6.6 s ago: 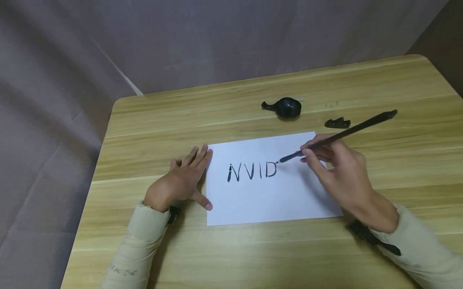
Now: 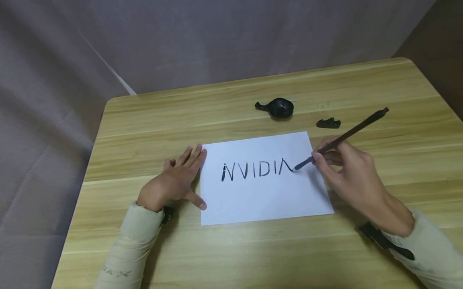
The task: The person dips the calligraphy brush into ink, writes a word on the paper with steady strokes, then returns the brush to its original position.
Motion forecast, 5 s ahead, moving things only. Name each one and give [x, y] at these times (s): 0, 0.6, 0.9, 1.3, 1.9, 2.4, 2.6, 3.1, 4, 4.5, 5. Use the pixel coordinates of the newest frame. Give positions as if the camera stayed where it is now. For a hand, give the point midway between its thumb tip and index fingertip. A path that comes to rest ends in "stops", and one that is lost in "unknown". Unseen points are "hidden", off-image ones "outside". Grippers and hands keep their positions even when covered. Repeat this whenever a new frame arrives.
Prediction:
dark calligraphy brush: [340, 140] [353, 131] [345, 131] [338, 132] [339, 132] [353, 131] [359, 132] [357, 146] [322, 169] [324, 155] [325, 152]
right hand: [323, 153] [329, 145] [325, 144] [321, 145] [323, 145] [332, 143] [336, 143] [332, 145] [336, 154] [338, 146] [337, 144]

